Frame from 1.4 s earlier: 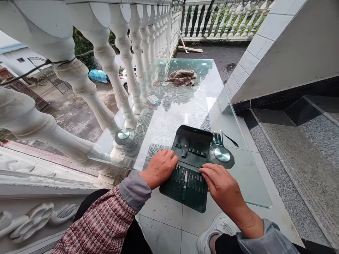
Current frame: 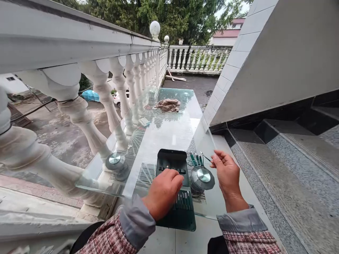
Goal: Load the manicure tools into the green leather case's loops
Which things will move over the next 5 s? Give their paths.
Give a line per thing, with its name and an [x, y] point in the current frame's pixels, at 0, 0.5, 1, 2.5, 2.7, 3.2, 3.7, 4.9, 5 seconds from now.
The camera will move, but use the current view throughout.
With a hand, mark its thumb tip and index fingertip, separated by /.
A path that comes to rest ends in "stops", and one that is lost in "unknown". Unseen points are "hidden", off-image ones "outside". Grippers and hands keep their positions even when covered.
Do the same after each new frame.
large nail clipper: [198, 159] [196, 157] [194, 154] [171, 164] [169, 167] [169, 169] stops
left hand: [180, 181]/[181, 182] [181, 191]/[184, 184] [169, 176]/[172, 166] [163, 176]/[167, 174] [164, 174]/[167, 174] [164, 173]/[167, 174] [163, 177]/[167, 176] [165, 179]/[169, 177] [165, 179]/[169, 177]
right hand: [214, 155]/[214, 151] [191, 156]/[192, 153] [194, 154]/[196, 151] [172, 163]/[171, 160] [171, 164]/[169, 165] [171, 164]/[169, 171] [213, 149]/[215, 148] [198, 158]/[196, 153] [198, 158]/[196, 154]

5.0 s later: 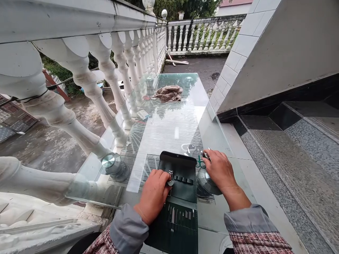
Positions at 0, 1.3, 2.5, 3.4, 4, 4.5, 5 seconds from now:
cuticle nipper: hidden [214, 156] [195, 188] [191, 186] stops
right hand: [205, 158]/[202, 153] [217, 162]/[217, 168] [203, 199]/[198, 198] [202, 192]/[203, 193] [209, 176]/[209, 175] [216, 170]/[214, 162] [211, 170]/[205, 162]

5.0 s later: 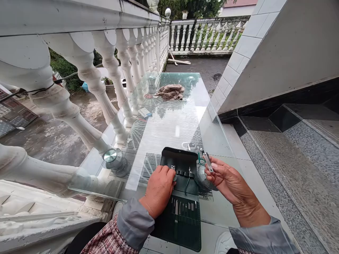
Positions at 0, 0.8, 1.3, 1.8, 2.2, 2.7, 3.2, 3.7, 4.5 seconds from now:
green and silver nail clipper: [209, 163] [207, 165] [192, 170] [192, 166] [189, 166] [187, 170] [186, 174] [175, 177] [175, 177]
right hand: [210, 165]/[205, 158] [202, 162]/[198, 170] [193, 160]/[191, 158] [192, 162]/[193, 160] [187, 159]/[191, 159] [185, 160]/[185, 164] [188, 158]/[186, 168] [207, 155]/[205, 152] [209, 150]/[210, 144]

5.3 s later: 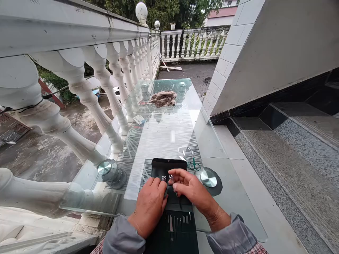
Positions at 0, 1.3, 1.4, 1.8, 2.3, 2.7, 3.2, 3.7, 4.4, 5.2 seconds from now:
green leather manicure case: [171, 210] [166, 207] stops
green and silver nail clipper: [171, 179] [169, 174] [169, 176] [169, 184] stops
small green scissors: [193, 164] [193, 164] [193, 164] [193, 164] [193, 164] [193, 164] [182, 166] [178, 166] [181, 166] [181, 168]
small green scissors: hidden [193, 166] [193, 166] [193, 166] [193, 166] hidden hidden hidden [188, 166] [186, 171]
left hand: [163, 193]/[165, 192] [160, 193]/[160, 192] [160, 193]/[160, 192] [160, 192]/[160, 192] [159, 192]/[160, 192] [159, 194]/[160, 192] [159, 193]/[160, 192] [177, 218]/[177, 208] [177, 213]/[177, 205] [156, 197]/[160, 198]
right hand: [174, 187]/[168, 173] [169, 169]/[168, 166] [169, 169]/[167, 169] [167, 171]/[168, 177] [168, 173]/[165, 175] [190, 160]/[190, 163] [188, 166]/[189, 168] [191, 165]/[192, 168] [193, 171]/[193, 174] [193, 170]/[193, 174]

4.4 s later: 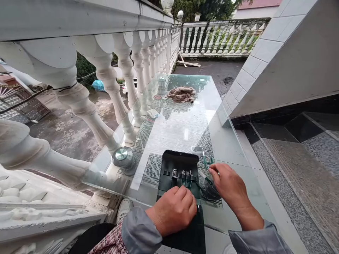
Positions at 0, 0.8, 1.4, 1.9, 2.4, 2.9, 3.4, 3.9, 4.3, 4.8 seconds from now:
small green scissors: [205, 162] [205, 164] [204, 186] [183, 197] [181, 192] [180, 186] [181, 186] [180, 185] [180, 185] [180, 180]
left hand: [193, 206]/[193, 199] [172, 188]/[175, 190] [172, 186]/[174, 184] [171, 187]/[174, 184] [171, 187]/[174, 185] [171, 188]/[174, 184] [171, 187]/[173, 187] [170, 188]/[172, 191] [170, 188]/[172, 191] [175, 191]/[174, 193]
right hand: [210, 169]/[210, 173] [209, 168]/[209, 172] [210, 196]/[210, 201] [192, 208]/[194, 217] [186, 201]/[187, 208] [184, 194]/[186, 202] [184, 194]/[189, 201] [187, 194]/[186, 200] [186, 194]/[184, 199] [182, 191]/[183, 199]

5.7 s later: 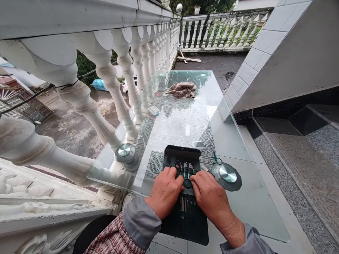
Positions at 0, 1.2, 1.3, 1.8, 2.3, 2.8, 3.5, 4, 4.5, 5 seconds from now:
slim green tweezers: [211, 174] [211, 174] [211, 174] [211, 174] [209, 171] [215, 172] [210, 165] [189, 183] [166, 180] [167, 180]
left hand: [181, 186]/[178, 184] [181, 185]/[179, 190] [181, 184]/[179, 190] [181, 187]/[179, 189] [180, 184]/[179, 187] [176, 182]/[177, 187] [178, 182]/[178, 188] [188, 194]/[187, 193] [167, 186]/[169, 183] [169, 187]/[171, 185]
right hand: [194, 179]/[191, 182] [195, 170]/[184, 162] [194, 170]/[183, 164] [225, 157]/[221, 150] [209, 169]/[210, 173] [220, 174]/[217, 178] [214, 171]/[214, 172] [187, 187]/[192, 187] [193, 179]/[196, 181] [216, 161]/[217, 159]

